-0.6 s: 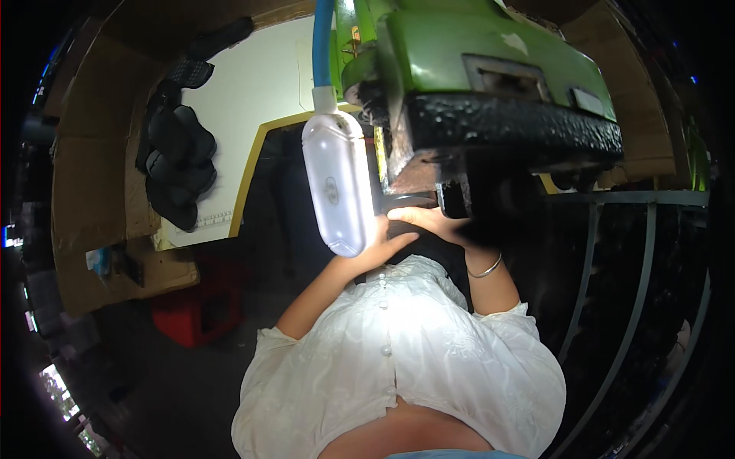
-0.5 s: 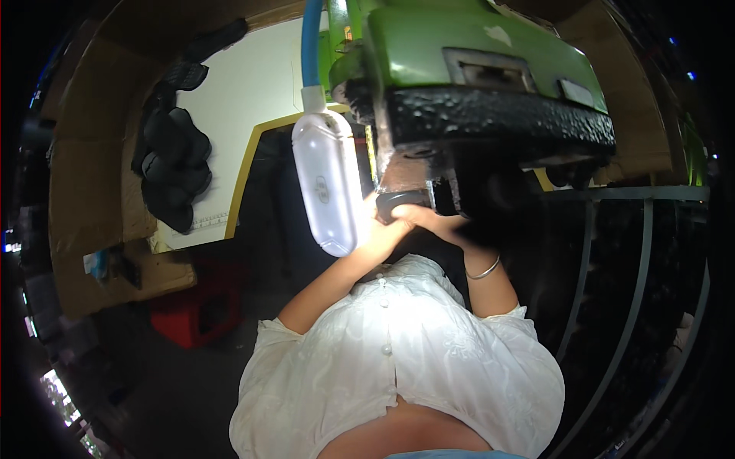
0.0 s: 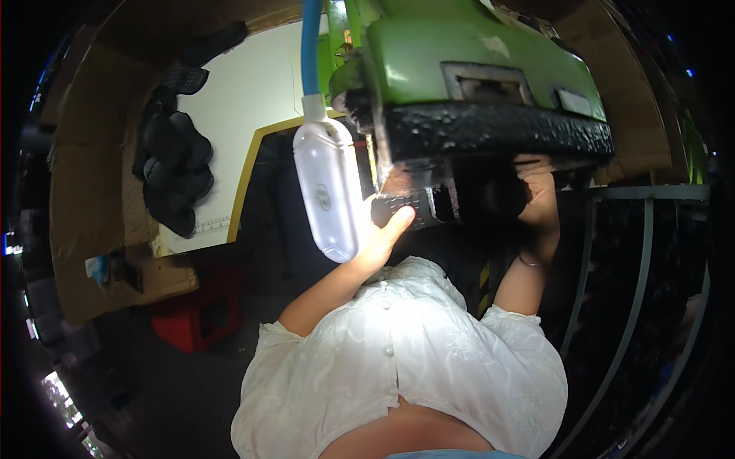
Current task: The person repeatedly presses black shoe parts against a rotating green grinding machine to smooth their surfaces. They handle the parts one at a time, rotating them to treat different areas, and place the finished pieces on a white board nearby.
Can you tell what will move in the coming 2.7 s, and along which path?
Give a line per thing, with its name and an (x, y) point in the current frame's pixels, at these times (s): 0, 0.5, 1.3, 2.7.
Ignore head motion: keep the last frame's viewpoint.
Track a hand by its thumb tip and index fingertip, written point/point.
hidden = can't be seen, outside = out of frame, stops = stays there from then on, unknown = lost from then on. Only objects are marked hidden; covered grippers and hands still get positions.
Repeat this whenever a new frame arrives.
black shoe part: (165, 140) (165, 140) (168, 143) (424, 211)
left hand: (412, 211)/(405, 194) (378, 215)/(372, 194) (210, 168)/(189, 158) (405, 216)/(391, 186)
right hand: (494, 203)/(497, 191) (480, 169)/(491, 150) (577, 142)/(583, 128) (490, 208)/(488, 176)

